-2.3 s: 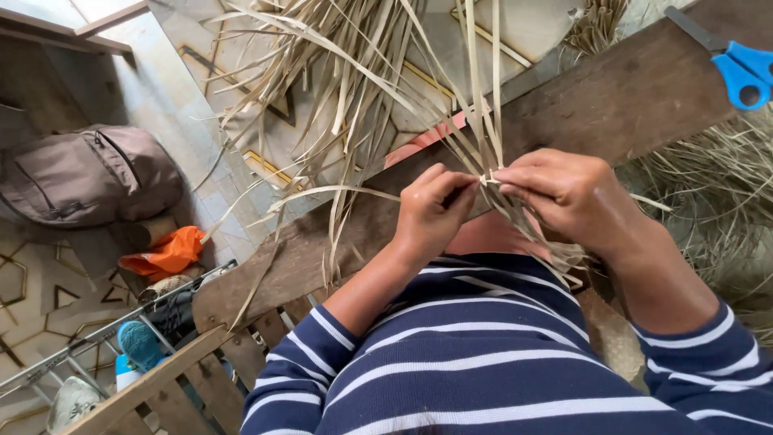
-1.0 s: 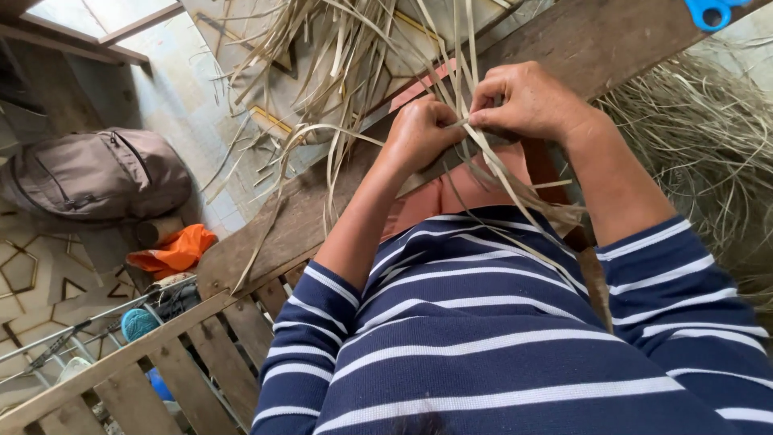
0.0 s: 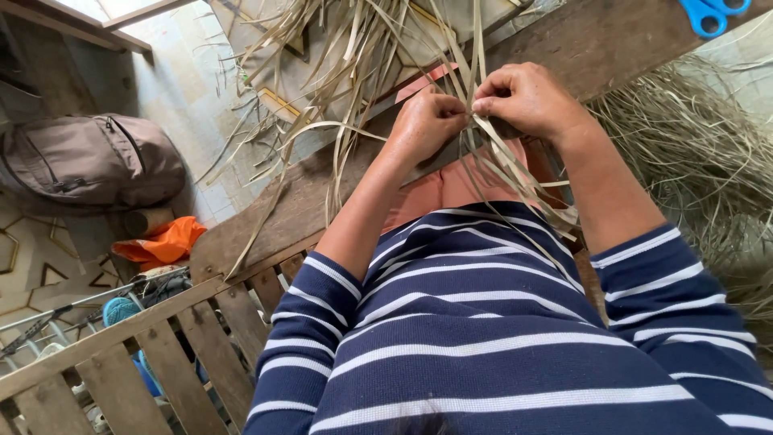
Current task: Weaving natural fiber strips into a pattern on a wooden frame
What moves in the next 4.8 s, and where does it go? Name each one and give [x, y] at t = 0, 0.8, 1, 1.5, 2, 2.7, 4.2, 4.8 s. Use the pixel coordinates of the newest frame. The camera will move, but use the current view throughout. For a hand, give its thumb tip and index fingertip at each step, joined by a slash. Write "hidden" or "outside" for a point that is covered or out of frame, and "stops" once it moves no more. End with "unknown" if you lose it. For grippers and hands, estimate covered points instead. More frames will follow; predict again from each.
partly woven bunch of fiber strips: [471, 114] [475, 115] [475, 119] [478, 121] [479, 128] [480, 127] [481, 116] [485, 123]
left hand: [466, 120]/[466, 123] [458, 121]/[467, 118] [472, 129]/[472, 121] [474, 129]/[471, 130] [470, 132]/[474, 126] [471, 132]/[473, 126] [468, 123]/[466, 126] [480, 127]/[475, 122]
right hand: [475, 109]/[477, 111] [477, 116]/[486, 111] [477, 119]/[488, 113] [469, 121]/[478, 114] [468, 156]/[483, 160] [477, 133]/[495, 140] [478, 109]/[484, 105] [484, 140]/[509, 144]

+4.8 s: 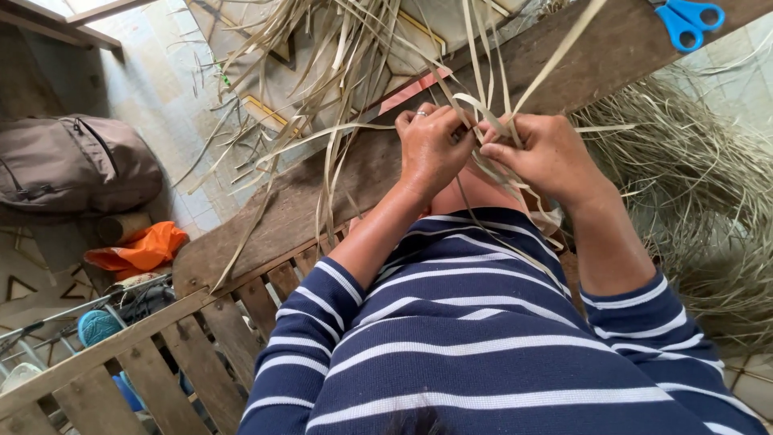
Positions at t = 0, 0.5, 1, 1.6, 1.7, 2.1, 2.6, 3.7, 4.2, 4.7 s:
partly woven bunch of fiber strips: [479, 133] [482, 128] [481, 128] [482, 125] [483, 124] [482, 133] [484, 128] [477, 147] [476, 146] [475, 154]
left hand: [473, 135]/[469, 131] [474, 134]/[469, 130] [476, 140]/[472, 133] [474, 135]/[466, 135] [474, 136]/[468, 134] [473, 137]/[471, 132] [473, 139]/[469, 128] [464, 153]/[465, 137] [467, 149]/[467, 139] [471, 159]/[466, 140]
right hand: [480, 151]/[504, 155] [500, 140]/[506, 131] [488, 138]/[484, 135] [488, 125]/[501, 121] [484, 125]/[503, 122] [480, 145]/[507, 150] [486, 139]/[505, 134] [476, 171]/[476, 164] [470, 175]/[471, 151] [482, 193]/[481, 159]

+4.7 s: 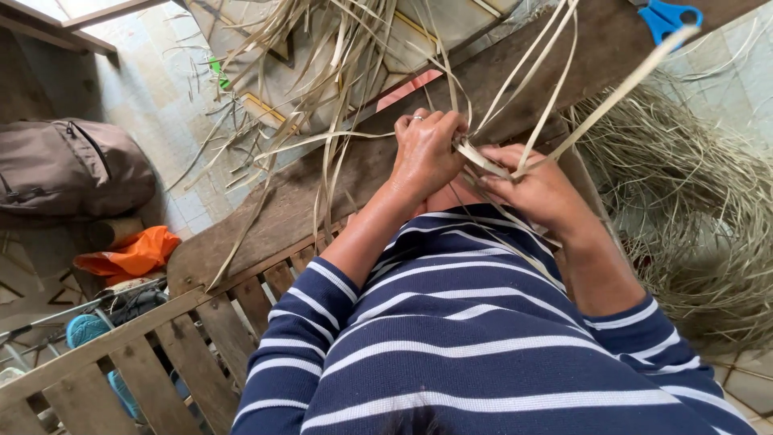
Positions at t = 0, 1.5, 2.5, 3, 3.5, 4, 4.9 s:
partly woven bunch of fiber strips: [469, 147] [471, 139] [473, 128] [467, 135] [468, 124] [466, 132] [466, 132]
left hand: [465, 153]/[460, 134] [461, 90]/[455, 94] [480, 132]/[465, 116] [455, 124]/[448, 130] [465, 81]/[431, 80] [260, 115]/[261, 115] [331, 200]/[321, 203]
right hand: [477, 183]/[475, 151] [515, 210]/[507, 196] [470, 110]/[475, 107] [628, 18]/[624, 12] [491, 139]/[490, 134] [529, 112]/[531, 109] [380, 91]/[371, 61]

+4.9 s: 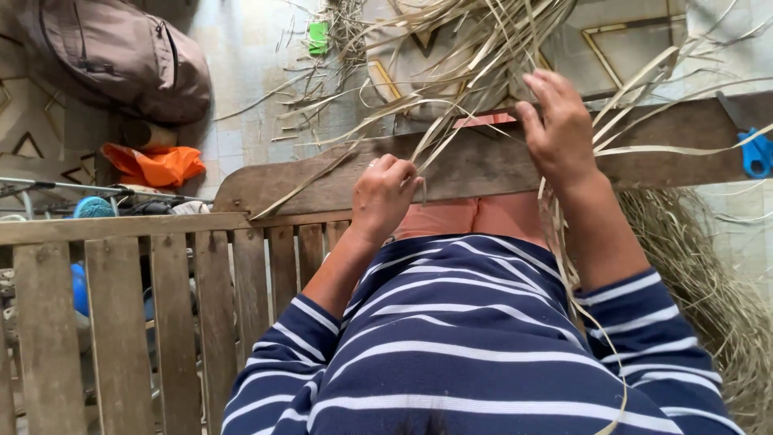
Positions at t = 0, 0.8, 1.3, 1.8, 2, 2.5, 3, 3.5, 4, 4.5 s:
single long fiber strip: [432, 145] [312, 147] [328, 221] [449, 215] [484, 215] [495, 213] [575, 224] [568, 200] [605, 277] [532, 204]
left hand: [420, 180]/[411, 178] [313, 201]/[310, 198] [211, 269]/[249, 291] [406, 122]/[417, 125] [411, 111]/[426, 113] [410, 105]/[433, 94] [431, 150]/[444, 157] [381, 149]/[380, 139] [412, 151]/[411, 141] [518, 169]/[523, 164]
right hand: [517, 103]/[522, 75] [503, 75]/[493, 49] [429, 182]/[419, 176] [478, 306]/[488, 300] [540, 305]/[538, 297] [579, 300]/[566, 289] [662, 219]/[657, 224] [758, 224]/[759, 231] [716, 213]/[715, 220] [554, 234]/[550, 231]

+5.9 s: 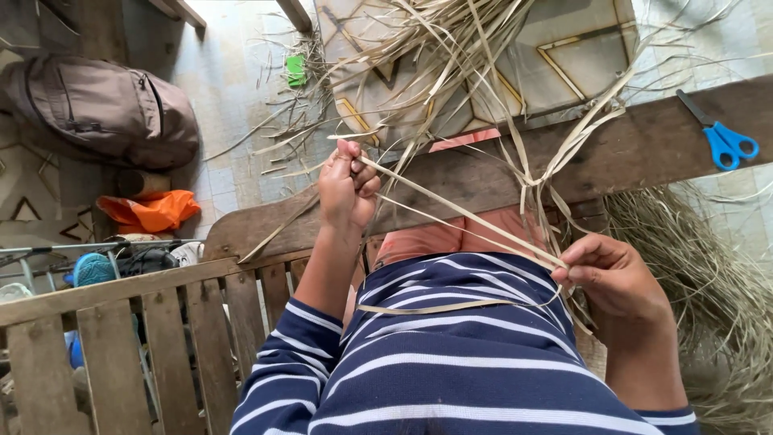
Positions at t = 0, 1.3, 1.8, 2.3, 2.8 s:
single long fiber strip: [459, 210] [566, 209] [579, 221] [574, 212] [636, 230]
left hand: [340, 139]/[355, 154] [418, 169]/[425, 166] [471, 215]/[461, 226] [448, 207]/[451, 218] [488, 228]/[490, 229]
right hand: [573, 273]/[570, 260] [617, 230]/[623, 223] [710, 226]/[724, 235] [711, 226]/[718, 234] outside

